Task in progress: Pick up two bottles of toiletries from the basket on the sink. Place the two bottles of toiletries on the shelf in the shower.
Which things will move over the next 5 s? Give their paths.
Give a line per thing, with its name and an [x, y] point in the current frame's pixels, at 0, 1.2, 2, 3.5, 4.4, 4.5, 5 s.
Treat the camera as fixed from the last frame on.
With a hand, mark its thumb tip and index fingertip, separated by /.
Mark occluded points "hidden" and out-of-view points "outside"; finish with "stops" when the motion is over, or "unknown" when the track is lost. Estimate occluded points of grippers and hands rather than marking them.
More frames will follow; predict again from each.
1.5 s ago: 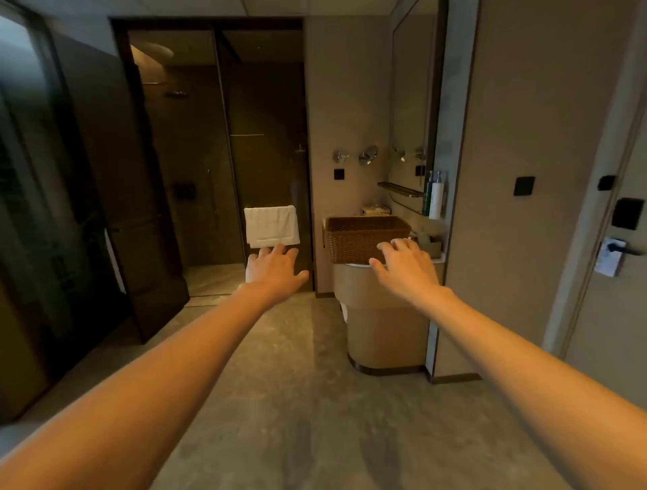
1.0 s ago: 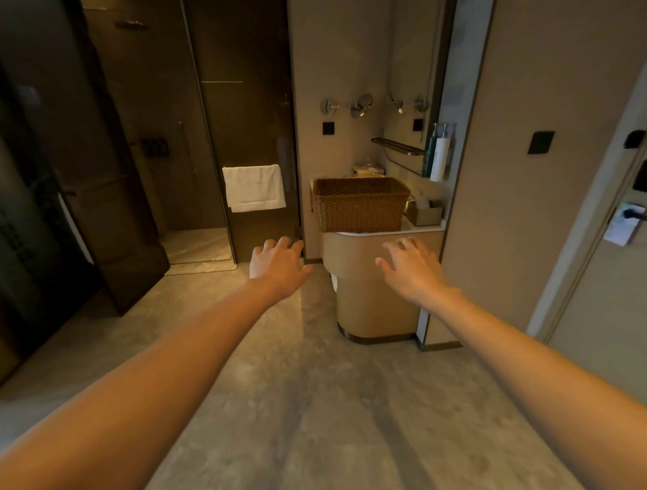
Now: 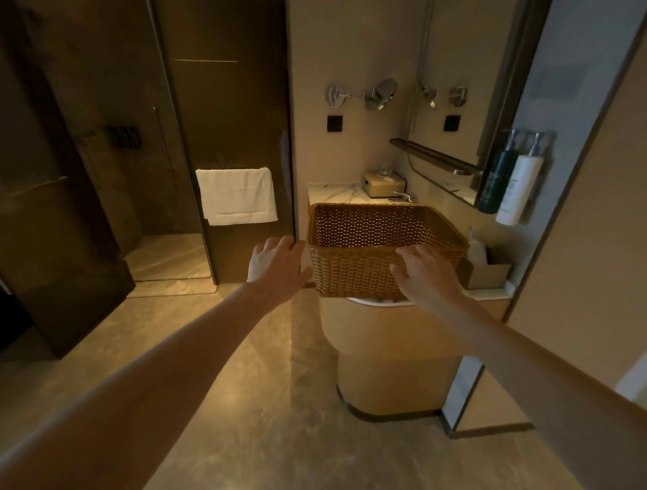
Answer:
dark green body cleanser pump bottle: hidden [362, 247] [360, 247] [371, 184] [247, 171] [220, 178] [86, 223]
dark green shampoo pump bottle: hidden [377, 254] [373, 252] [400, 203] [292, 166] [269, 171] [150, 208]
left hand: [312, 265]/[304, 244] [382, 231]/[387, 221] [371, 255]/[375, 251] [383, 191]/[389, 176] [255, 173]/[241, 152] [229, 179]/[211, 160] [98, 220]/[68, 200]
right hand: [393, 262]/[398, 249] [398, 217]/[410, 216] [382, 238]/[395, 242] [397, 202]/[420, 195] [284, 168]/[299, 151] [259, 173]/[274, 156] [135, 209]/[148, 192]

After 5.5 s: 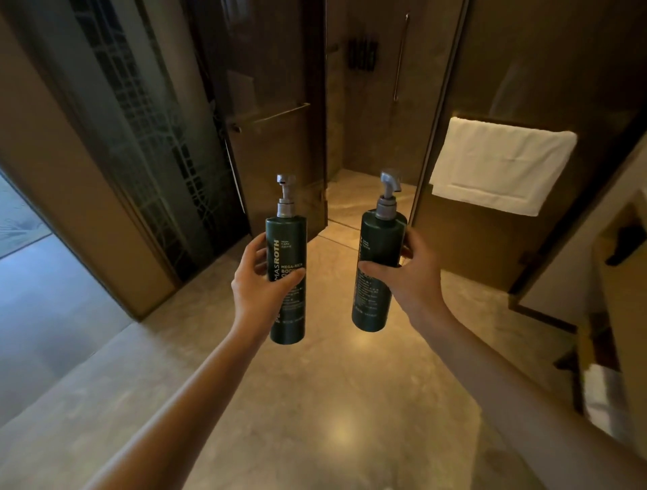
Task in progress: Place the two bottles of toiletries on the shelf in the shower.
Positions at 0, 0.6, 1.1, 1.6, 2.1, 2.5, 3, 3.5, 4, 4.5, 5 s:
dark green body cleanser pump bottle: [287, 271] [314, 167] [308, 119] [336, 100] [357, 80] [356, 57] [350, 57] [335, 34] outside [292, 12] [289, 13]
dark green shampoo pump bottle: [378, 263] [368, 158] [347, 111] [373, 98] [385, 75] [380, 51] [372, 53] [350, 33] outside [302, 6] [296, 11]
left hand: [302, 273]/[271, 234] [323, 166]/[303, 143] [315, 118]/[301, 101] [342, 100]/[332, 86] [362, 79]/[353, 69] [361, 56]/[353, 46] [355, 55]/[345, 47] [342, 31]/[332, 21] outside [298, 8]/outside [295, 10]/outside
right hand: [360, 262]/[385, 225] [357, 160]/[373, 139] [339, 113]/[352, 99] [366, 98]/[380, 89] [380, 76]/[388, 69] [375, 52]/[382, 45] [368, 54]/[371, 46] [350, 33]/[347, 23] outside [306, 2]/outside [298, 8]/outside

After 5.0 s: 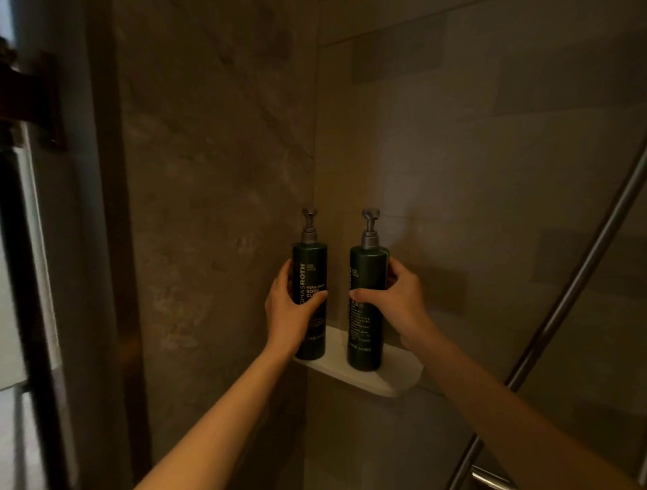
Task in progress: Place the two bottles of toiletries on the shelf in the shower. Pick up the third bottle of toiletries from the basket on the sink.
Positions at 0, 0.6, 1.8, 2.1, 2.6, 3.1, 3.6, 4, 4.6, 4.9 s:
dark green body cleanser pump bottle: [310, 293] [313, 291] [311, 351] hidden hidden hidden hidden hidden hidden hidden
dark green shampoo pump bottle: [367, 299] [366, 295] [357, 352] hidden hidden hidden hidden hidden hidden hidden
left hand: [326, 293]/[294, 257] [324, 315]/[296, 277] outside unknown
right hand: [349, 294]/[369, 259] [350, 320]/[374, 286] outside outside outside outside outside outside unknown

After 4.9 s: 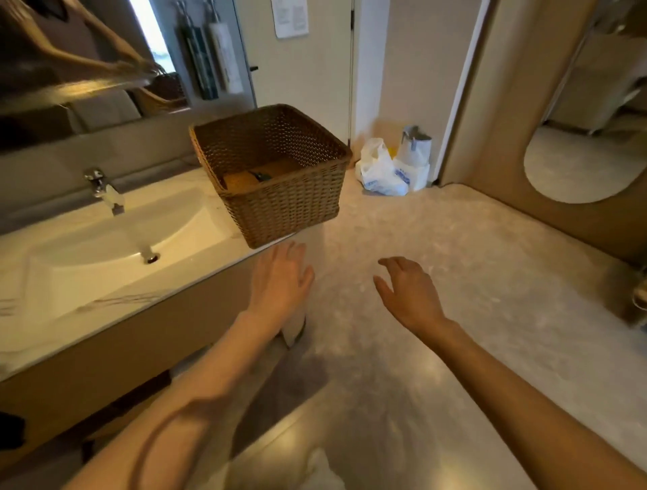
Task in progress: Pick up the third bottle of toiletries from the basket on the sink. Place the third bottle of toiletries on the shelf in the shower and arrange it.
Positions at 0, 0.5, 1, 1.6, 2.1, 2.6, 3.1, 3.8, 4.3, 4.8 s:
dark green body cleanser pump bottle: [260, 177] [260, 177] [260, 177] [281, 187] [258, 116] [281, 60] [293, 59] outside hidden hidden
left hand: [308, 266]/[301, 245] [277, 146]/[268, 139] [262, 161]/[246, 155] [247, 167]/[235, 171] [239, 145]/[246, 147] [254, 122]/[263, 123] [287, 145]/[280, 147] outside outside unknown
right hand: [376, 275]/[381, 259] [313, 132]/[315, 124] [276, 142]/[272, 134] [263, 195]/[266, 190] [244, 126]/[237, 114] [266, 70]/[252, 51] [292, 59]/[254, 32] outside unknown

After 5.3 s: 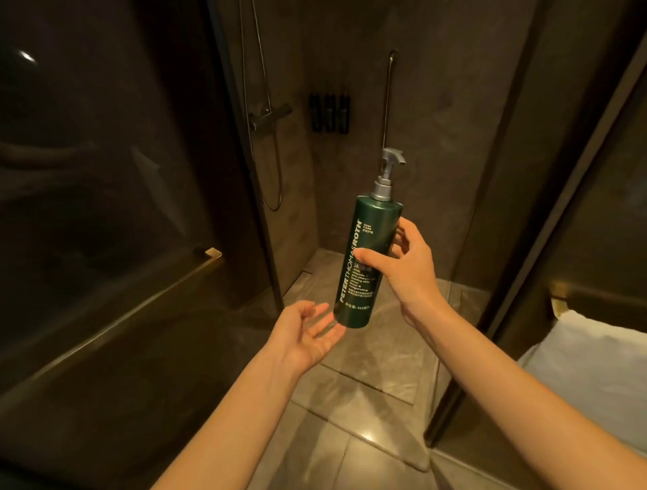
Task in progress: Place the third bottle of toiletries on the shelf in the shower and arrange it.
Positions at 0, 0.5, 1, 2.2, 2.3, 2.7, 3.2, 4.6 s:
dark green body cleanser pump bottle: hidden hidden [195, 59] [195, 59] [195, 59] [195, 59] [195, 59] [177, 63]
dark green body cleanser pump bottle: [368, 254] [365, 163] [337, 123] [239, 51] [234, 47] [214, 53] [206, 62] [215, 54]
left hand: [321, 310]/[334, 309] [332, 210]/[341, 209] [320, 158]/[324, 162] [235, 82]/[232, 85] [230, 77]/[228, 80] [225, 85]/[213, 79] [221, 89]/[207, 78] [186, 77]/[166, 55]
right hand: [355, 254]/[381, 219] [359, 163]/[372, 146] [332, 120]/[342, 108] [237, 49]/[227, 36] [232, 45]/[223, 32] [212, 50]/[203, 36] [207, 70]/[195, 51] [190, 72]/[189, 46]

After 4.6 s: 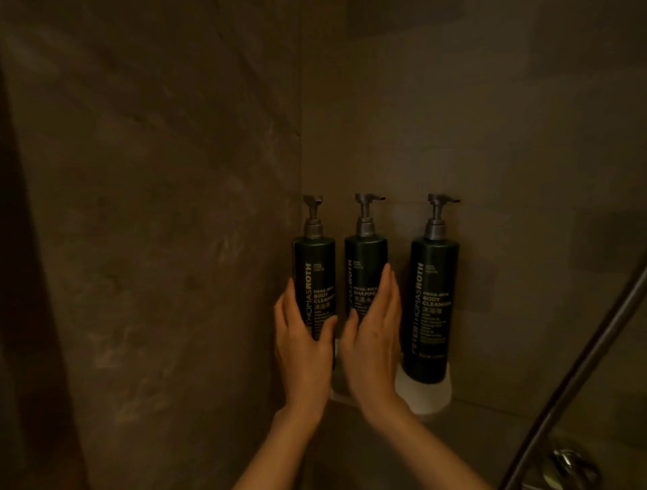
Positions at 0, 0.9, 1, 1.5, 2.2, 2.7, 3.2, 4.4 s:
dark green body cleanser pump bottle: [431, 301] [431, 301] [431, 301] [431, 301] [431, 301] [429, 301] [415, 300] [410, 299]
left hand: [333, 316]/[294, 274] [331, 307]/[301, 272] [331, 307]/[301, 272] [326, 308]/[298, 272] [345, 320]/[319, 280] [367, 312]/[338, 267] stops
right hand: [353, 310]/[387, 265] [346, 308]/[385, 278] [344, 306]/[382, 277] [343, 302]/[378, 277] [369, 310]/[402, 272] [406, 322]/[448, 293] [392, 327]/[425, 294] [390, 331]/[418, 299]

